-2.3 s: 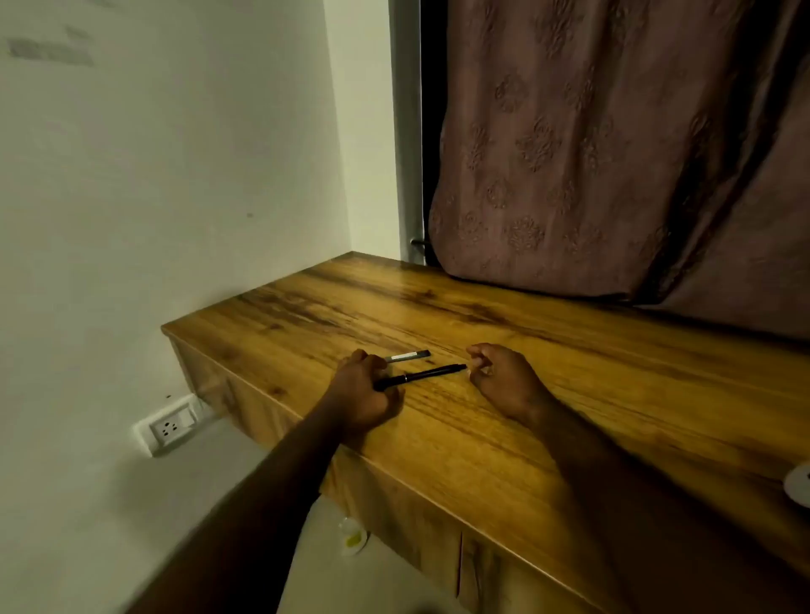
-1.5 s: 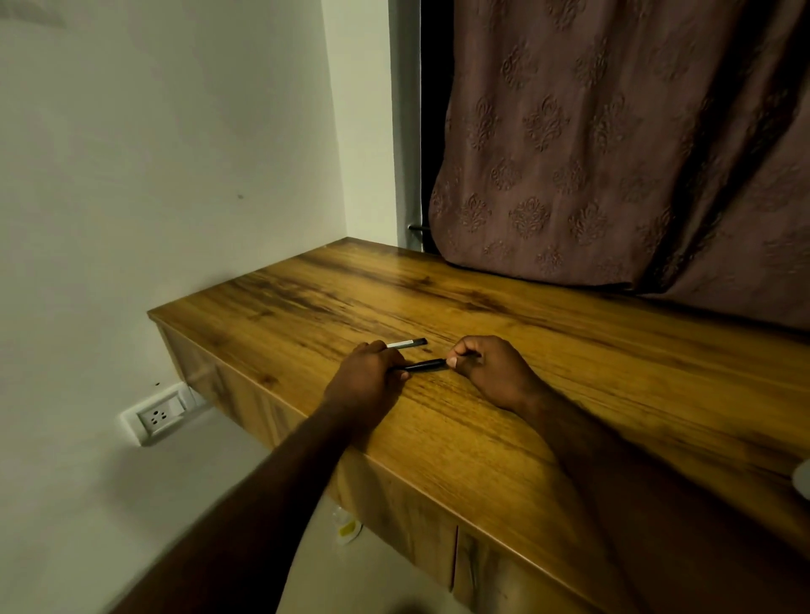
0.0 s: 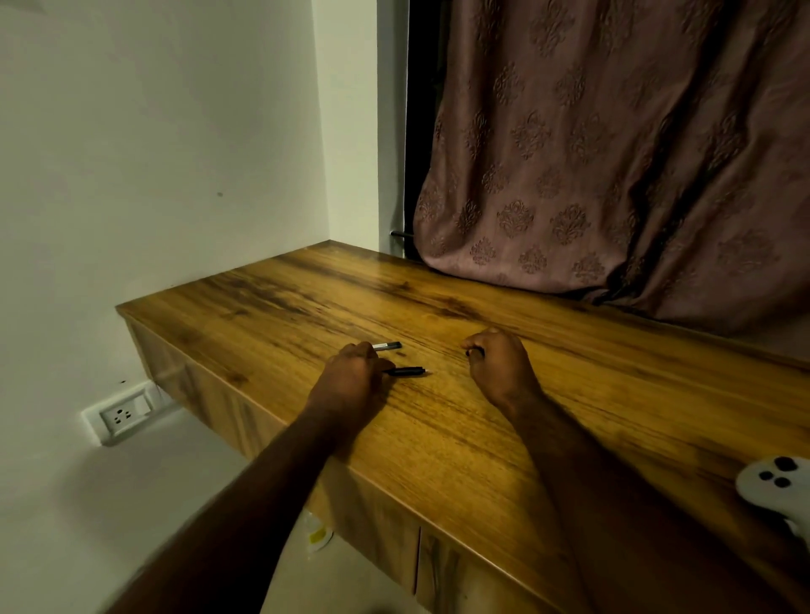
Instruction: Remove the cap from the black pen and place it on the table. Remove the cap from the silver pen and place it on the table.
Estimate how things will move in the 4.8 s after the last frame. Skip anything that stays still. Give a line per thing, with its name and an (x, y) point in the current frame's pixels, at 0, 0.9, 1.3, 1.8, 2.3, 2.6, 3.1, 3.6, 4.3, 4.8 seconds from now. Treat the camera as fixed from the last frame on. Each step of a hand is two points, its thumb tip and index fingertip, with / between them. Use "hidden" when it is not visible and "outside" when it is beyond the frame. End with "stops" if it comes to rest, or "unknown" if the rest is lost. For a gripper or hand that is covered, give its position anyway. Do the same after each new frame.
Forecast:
black pen: (390, 372) (395, 376) (393, 382) (394, 381) (405, 389) (408, 388) (403, 389) (407, 386) (411, 393) (411, 393)
left hand: (388, 376)/(396, 372) (389, 381)/(393, 370) (365, 364)/(366, 359) (339, 361)/(349, 348) (386, 378)/(386, 382) (385, 380)/(390, 380) (386, 379)/(390, 376) (385, 382)/(384, 376) (340, 346)/(340, 346) (377, 355)/(371, 349)
right hand: (476, 349)/(461, 345) (484, 336)/(485, 336) (430, 381)/(430, 374) (436, 368)/(439, 375) (450, 363)/(449, 367) (485, 359)/(487, 362) (471, 366)/(475, 369) (479, 365)/(479, 363) (428, 378)/(430, 360) (436, 360)/(435, 365)

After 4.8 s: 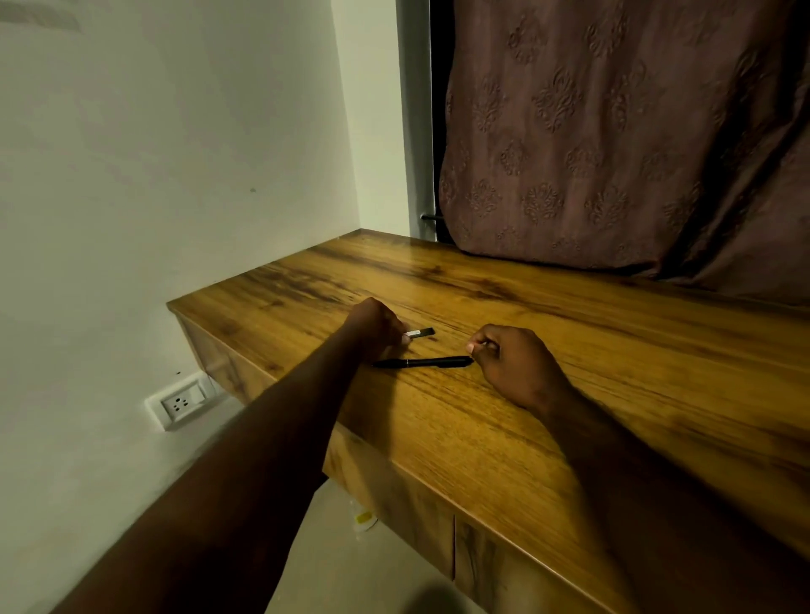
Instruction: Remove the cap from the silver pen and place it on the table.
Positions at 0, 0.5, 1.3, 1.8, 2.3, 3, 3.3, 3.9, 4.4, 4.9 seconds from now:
silver pen: (410, 334) (424, 336) (442, 377) (439, 375) (435, 369) (431, 365) (433, 366) (441, 369) (442, 372) (437, 377)
silver pen's black cap: (430, 332) (444, 318) (463, 367) hidden hidden hidden hidden hidden hidden hidden
left hand: (408, 341)/(402, 335) (421, 340)/(418, 340) (444, 376)/(444, 370) (445, 372)/(443, 377) (436, 371)/(439, 371) (430, 369)/(436, 356) (437, 367)/(439, 357) (447, 375)/(440, 363) stops
right hand: (468, 343)/(467, 349) (481, 321)/(505, 352) (467, 358)/(464, 363) (498, 337)/(495, 344) (506, 372)/(501, 370) (451, 351)/(445, 371) (452, 357)/(448, 370) (453, 359)/(452, 378) (452, 361)/(451, 381) (454, 367)/(448, 373)

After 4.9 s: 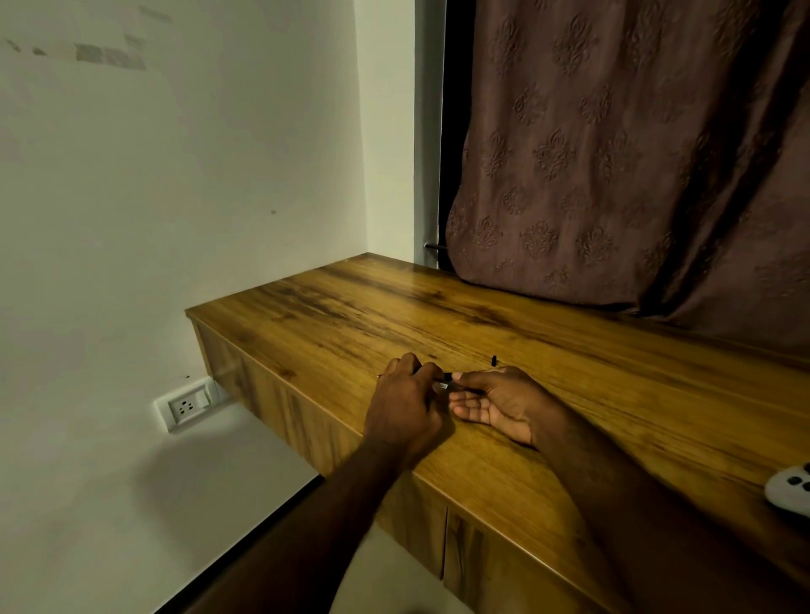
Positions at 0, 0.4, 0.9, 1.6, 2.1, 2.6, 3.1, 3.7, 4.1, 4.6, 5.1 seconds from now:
left hand: (442, 384)/(442, 375) (440, 387)/(440, 377) (438, 389)/(441, 378) (431, 383)/(436, 375) (443, 388)/(442, 377) (443, 395)/(444, 379) (440, 397)/(442, 381) (438, 386)/(444, 375) (431, 383)/(437, 372) (426, 376)/(434, 372) (427, 375)/(434, 371)
right hand: (452, 380)/(446, 386) (452, 380)/(446, 384) (452, 381)/(448, 387) (458, 379)/(446, 381) (455, 380)/(448, 383) (456, 381)/(448, 382) (455, 379)/(445, 382) (462, 362)/(445, 382) (457, 370)/(447, 381) (455, 375)/(448, 377) (454, 377)/(451, 377)

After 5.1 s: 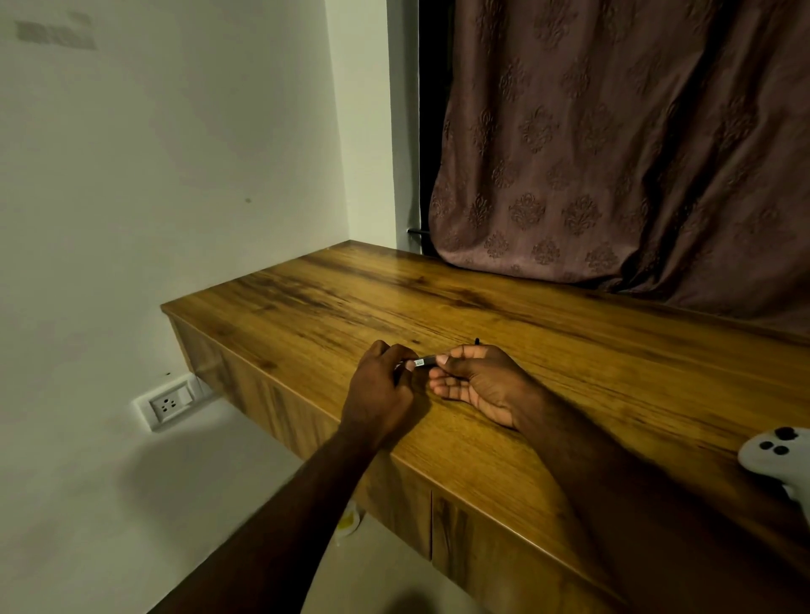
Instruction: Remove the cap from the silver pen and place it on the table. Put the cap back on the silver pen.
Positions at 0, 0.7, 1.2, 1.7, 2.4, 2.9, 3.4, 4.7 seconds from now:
right hand: (436, 361)/(433, 361) (445, 340)/(442, 350) (451, 333)/(448, 345) (449, 340)/(442, 344) (482, 321)/(474, 323) (515, 321)/(505, 326) (518, 322)/(511, 329) (490, 352)/(502, 367)

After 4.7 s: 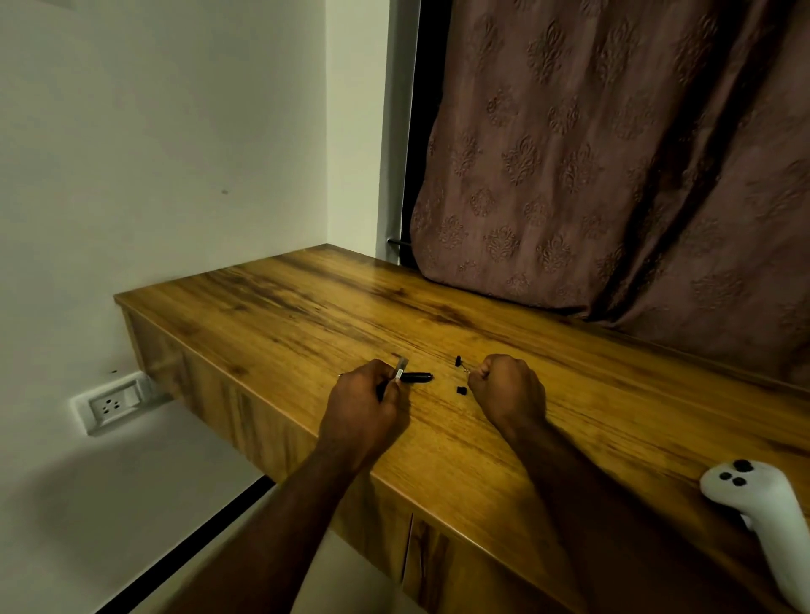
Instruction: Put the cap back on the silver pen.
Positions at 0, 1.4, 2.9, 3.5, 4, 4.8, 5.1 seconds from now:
silver pen: (399, 372) (399, 373) (406, 379) (406, 382) (404, 384) (402, 373) (375, 347)
silver pen's black cap: (462, 391) hidden (425, 371) (425, 381) (421, 384) (428, 372) (397, 344)
left hand: (400, 377)/(403, 376) (396, 373)/(407, 370) (397, 381)/(407, 378) (397, 382)/(409, 374) (393, 383)/(406, 377) (388, 377)/(395, 368) (362, 353)/(363, 349)
right hand: (473, 370)/(483, 386) (450, 380)/(459, 383) (435, 370)/(422, 362) (433, 377)/(426, 357) (426, 384)/(429, 368) (435, 372)/(430, 366) (435, 366)/(432, 360)

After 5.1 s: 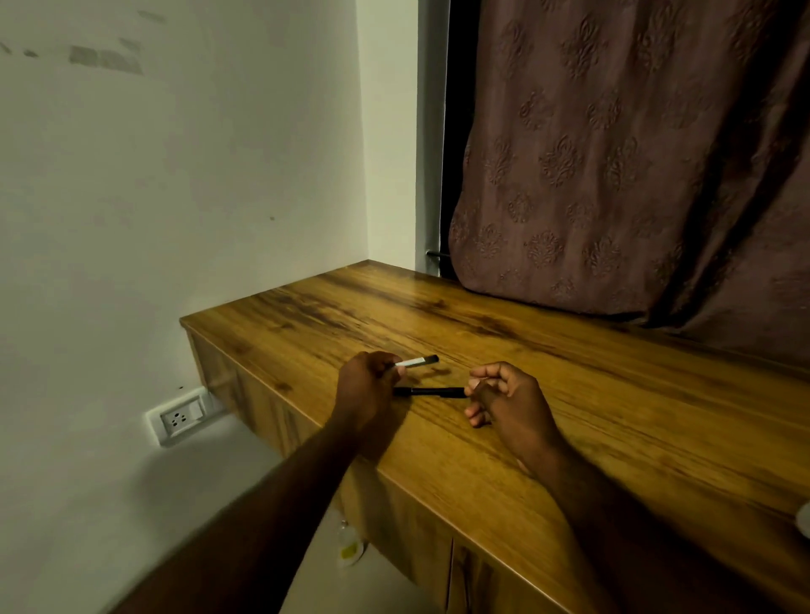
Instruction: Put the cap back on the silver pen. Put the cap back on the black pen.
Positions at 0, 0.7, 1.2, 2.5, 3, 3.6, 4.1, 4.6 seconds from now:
black pen: (425, 392) (425, 392) (426, 399) (432, 392) (433, 373) stops
left hand: (399, 368)/(400, 364) (396, 359)/(385, 356) (423, 392)/(418, 384) (436, 393)/(438, 389) (434, 374)/(433, 366) (439, 376)/(436, 364) (442, 377)/(441, 368) (445, 378)/(442, 371)
right hand: (473, 381)/(469, 374) (469, 384)/(464, 383) (502, 351)/(503, 381) (534, 367)/(530, 377) (499, 363)/(494, 364) (488, 368)/(486, 367) (488, 361)/(480, 362) (483, 363)/(476, 365)

